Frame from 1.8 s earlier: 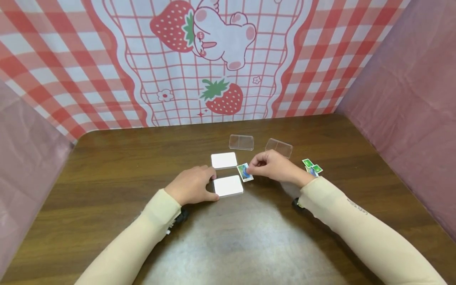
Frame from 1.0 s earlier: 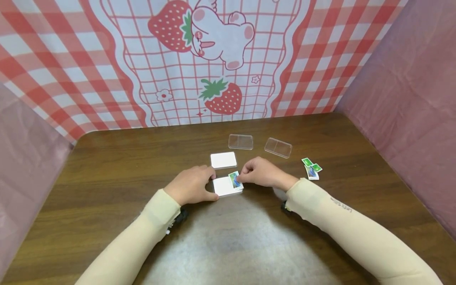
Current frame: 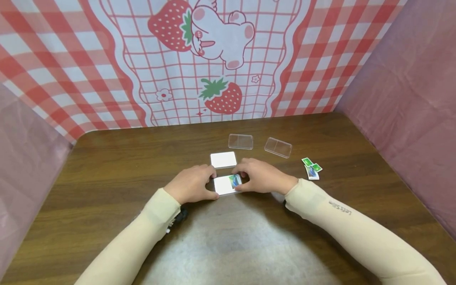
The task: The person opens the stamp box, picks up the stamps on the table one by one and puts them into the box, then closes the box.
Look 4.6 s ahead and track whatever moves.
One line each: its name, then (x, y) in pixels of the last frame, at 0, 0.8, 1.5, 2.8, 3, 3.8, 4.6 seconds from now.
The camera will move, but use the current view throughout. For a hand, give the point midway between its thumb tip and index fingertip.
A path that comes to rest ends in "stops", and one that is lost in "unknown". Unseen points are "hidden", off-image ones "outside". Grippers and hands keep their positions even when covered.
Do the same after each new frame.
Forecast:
right hand: (238, 182) (239, 181) (240, 180) (290, 165) (300, 164) (311, 171) (311, 173)

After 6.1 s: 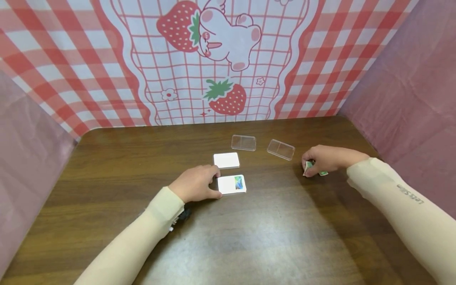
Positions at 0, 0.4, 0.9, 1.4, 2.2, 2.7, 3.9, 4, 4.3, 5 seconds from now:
blue-green picture stamp: (309, 168) (307, 170) (304, 171) (297, 166) (273, 171) (243, 180) (225, 185) stops
right hand: (309, 174) (305, 170) (305, 168) (299, 163) (275, 169) (245, 178) (227, 178) (227, 178) (228, 177) (232, 186)

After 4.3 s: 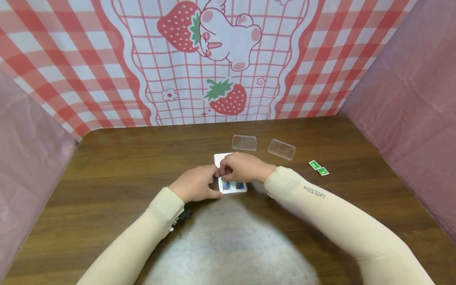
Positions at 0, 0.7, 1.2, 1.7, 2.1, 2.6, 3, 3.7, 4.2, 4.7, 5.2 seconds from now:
blue-green picture stamp: (239, 184) (239, 184) (239, 184) (239, 184) (239, 182) (229, 179) (217, 177) (200, 171) stops
blue-green picture stamp: (226, 184) (226, 183) (226, 184) (226, 184) (225, 183) (215, 180) (203, 178) (187, 171) stops
white stamp box base: (232, 186) (232, 186) (232, 186) (232, 186) (233, 183) (223, 182) (211, 179) (195, 172) (200, 174) stops
left hand: (225, 187) (225, 187) (225, 187) (226, 187) (226, 186) (215, 184) (203, 182) (187, 176) (206, 165) (211, 169) (212, 170)
right hand: (229, 177) (233, 186) (243, 169) (254, 167) (257, 166) (258, 164) (257, 165) (257, 166) (246, 163) (241, 160) (242, 163)

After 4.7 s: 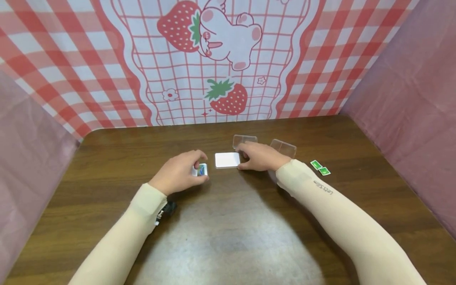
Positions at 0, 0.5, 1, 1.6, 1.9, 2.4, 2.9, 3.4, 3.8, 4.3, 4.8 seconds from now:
white stamp box base: (228, 160) (229, 162) (237, 171) (239, 183) stops
left hand: (212, 169) (213, 170) (216, 170) (221, 173) (223, 176) (229, 187) stops
right hand: (241, 160) (243, 163) (251, 172) (255, 183) (254, 185) (253, 185) (255, 182) (293, 159) (315, 163) (321, 163) (322, 163)

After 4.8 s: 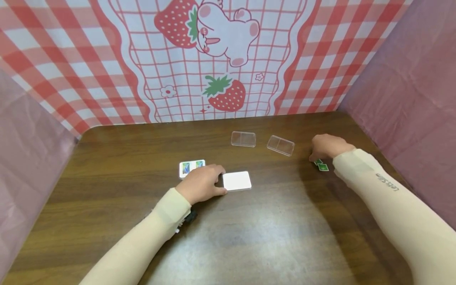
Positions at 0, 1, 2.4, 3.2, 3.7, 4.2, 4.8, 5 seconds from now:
small green stamp: (317, 162) (315, 161) (301, 152) (251, 175) (245, 179) stops
right hand: (320, 159) (319, 159) (302, 152) (255, 173) (246, 176) (249, 180) (249, 181) (258, 174)

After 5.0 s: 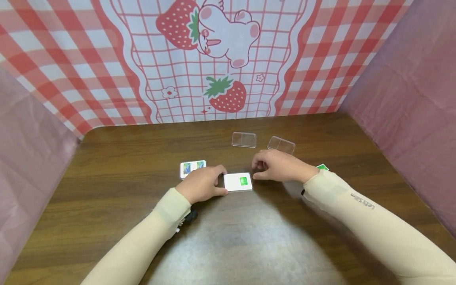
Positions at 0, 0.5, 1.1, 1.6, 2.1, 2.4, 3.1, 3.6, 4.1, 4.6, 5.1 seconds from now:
small green stamp: (323, 167) (323, 167) (323, 169) (324, 169) (323, 168) (321, 167) (270, 155) (256, 157) (247, 156) (236, 168) (230, 180)
right hand: (259, 174) (310, 163) (324, 166) (328, 171) (327, 171) (322, 167) (275, 155) (263, 155) (250, 154) (239, 166) (233, 176)

